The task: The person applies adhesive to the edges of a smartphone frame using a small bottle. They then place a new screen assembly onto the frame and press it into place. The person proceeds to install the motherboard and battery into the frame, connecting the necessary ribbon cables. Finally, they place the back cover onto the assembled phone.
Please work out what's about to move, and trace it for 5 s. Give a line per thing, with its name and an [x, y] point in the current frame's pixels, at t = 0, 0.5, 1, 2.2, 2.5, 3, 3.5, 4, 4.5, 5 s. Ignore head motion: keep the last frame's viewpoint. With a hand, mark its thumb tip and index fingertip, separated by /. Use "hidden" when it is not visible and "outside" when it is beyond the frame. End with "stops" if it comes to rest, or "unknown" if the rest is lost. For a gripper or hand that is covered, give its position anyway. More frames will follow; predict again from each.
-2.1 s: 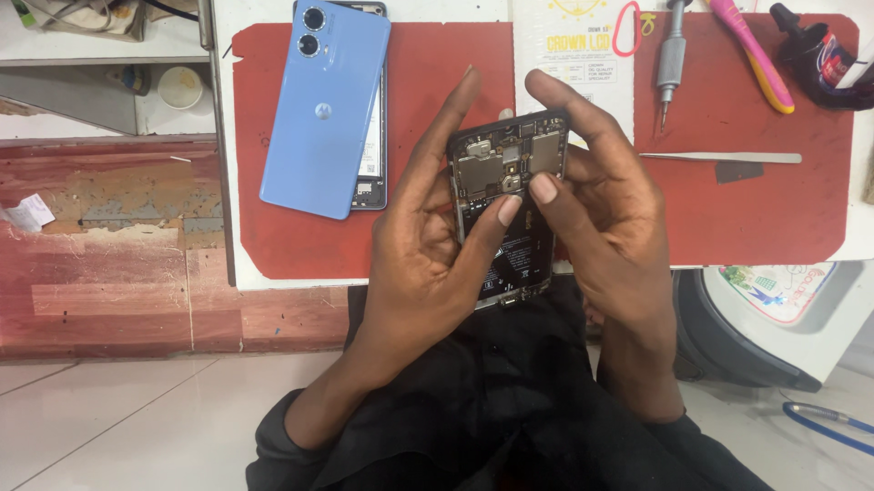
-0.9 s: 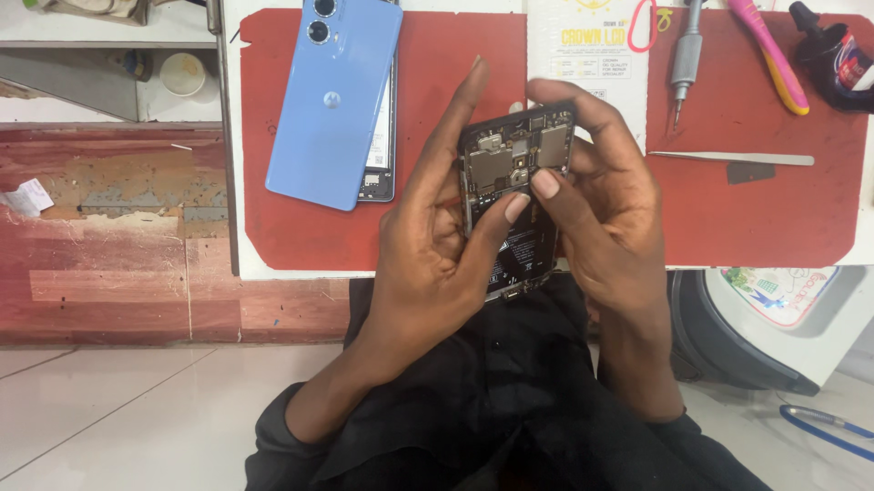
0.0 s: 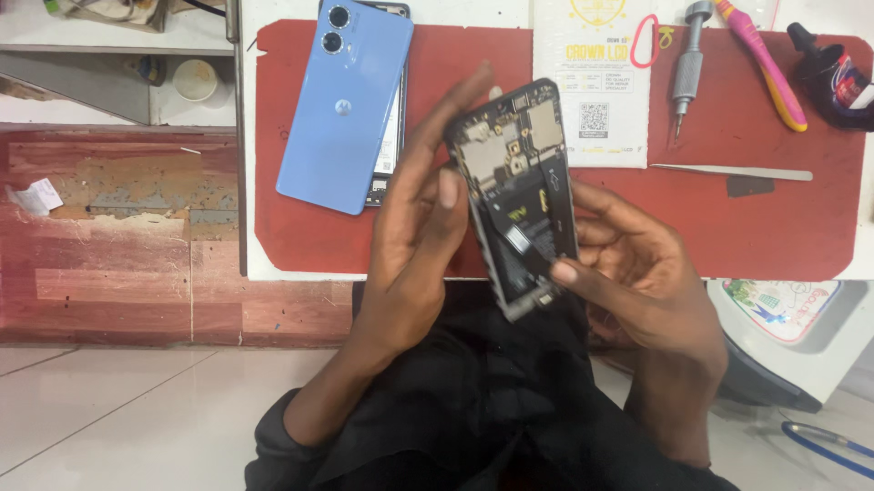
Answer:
opened black smartphone: [516, 198] [524, 326] [504, 286] [491, 216] [487, 213] [486, 209] [500, 210] [515, 211] stops
left hand: [461, 189]/[460, 90] [471, 334]/[514, 232] [430, 293]/[454, 208] [525, 232]/[480, 199] [523, 224]/[481, 191] [523, 218]/[482, 191] [541, 216]/[507, 180] [576, 191]/[540, 165] [560, 193]/[535, 164] [562, 187]/[532, 166]
right hand: [559, 271]/[555, 181] [619, 339]/[564, 296] [581, 293]/[536, 245] [564, 259]/[557, 241] [562, 257]/[558, 236] [561, 252]/[559, 231] [582, 236]/[573, 217] [592, 226]/[585, 211] [589, 223]/[580, 205] [585, 224]/[581, 211]

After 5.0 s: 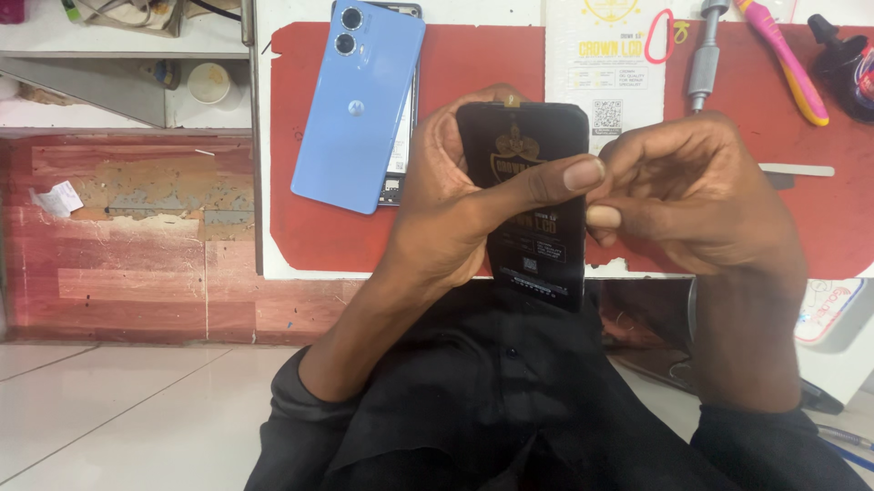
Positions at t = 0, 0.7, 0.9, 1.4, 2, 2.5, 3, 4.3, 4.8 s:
opened black smartphone: [530, 203] [528, 204] [527, 203] [496, 214] [506, 219] [568, 208] [620, 78] [595, 85] [595, 83]
white Crown LCD packet: [605, 63] [605, 63] [605, 63] [625, 64] [595, 126] [644, 75] stops
left hand: [579, 177]/[550, 157] [576, 176]/[547, 151] [576, 179]/[545, 155] [492, 159]/[464, 125] [500, 140]/[497, 83] [517, 87]/[578, 31] [637, 195]/[615, 37] [595, 185]/[628, 105] [526, 118]/[535, 63]
right hand: [600, 216]/[596, 203] [596, 216]/[596, 201] [597, 214]/[595, 202] [610, 141]/[609, 97] [609, 241]/[605, 217] [612, 277]/[564, 238] [657, 144]/[652, 127] outside outside

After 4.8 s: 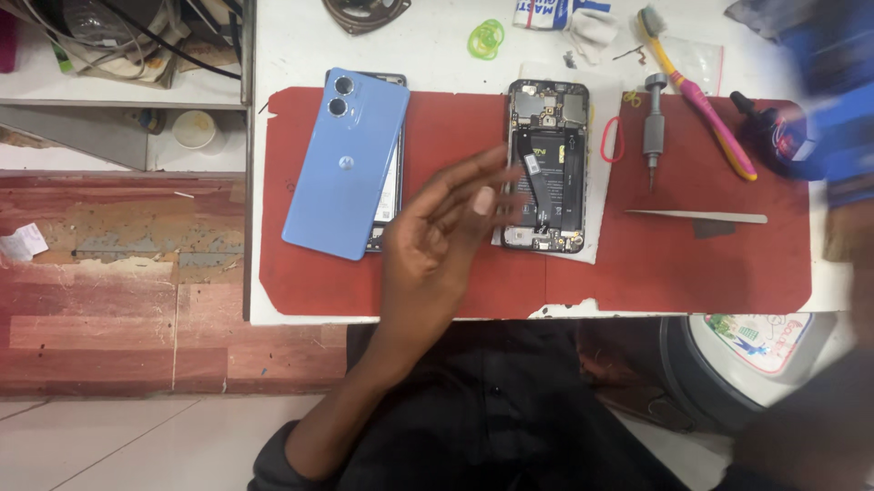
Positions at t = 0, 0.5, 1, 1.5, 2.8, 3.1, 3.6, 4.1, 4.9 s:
dark blue back cover with loose parts: [833, 89] [509, 150] [464, 172] [461, 192] [439, 202] stops
gray precision screwdriver: [653, 132] [653, 132] [650, 122] [674, 118] stops
small charging circuit board: hidden [479, 249] [479, 249] [479, 249] [446, 260] [448, 268] [455, 272] [463, 277] [495, 252]
thin black antenna cable: hidden [503, 192] [503, 192] [503, 192] hidden hidden [446, 337] [445, 367] hidden
left hand: [494, 201]/[501, 149] [489, 235]/[451, 151] [454, 254]/[416, 170] [447, 271]/[415, 181] [460, 282]/[455, 257] [455, 280]/[456, 258] [464, 275]/[477, 256] [480, 294]/[488, 280] [480, 327]/[471, 320]
right hand: outside [572, 228]/[571, 163] [643, 156]/[654, 139] [546, 254]/[538, 221] [485, 273]/[490, 247] [493, 279]/[500, 261] [511, 280]/[513, 246] [514, 275]/[514, 249] [545, 244]/[541, 234]

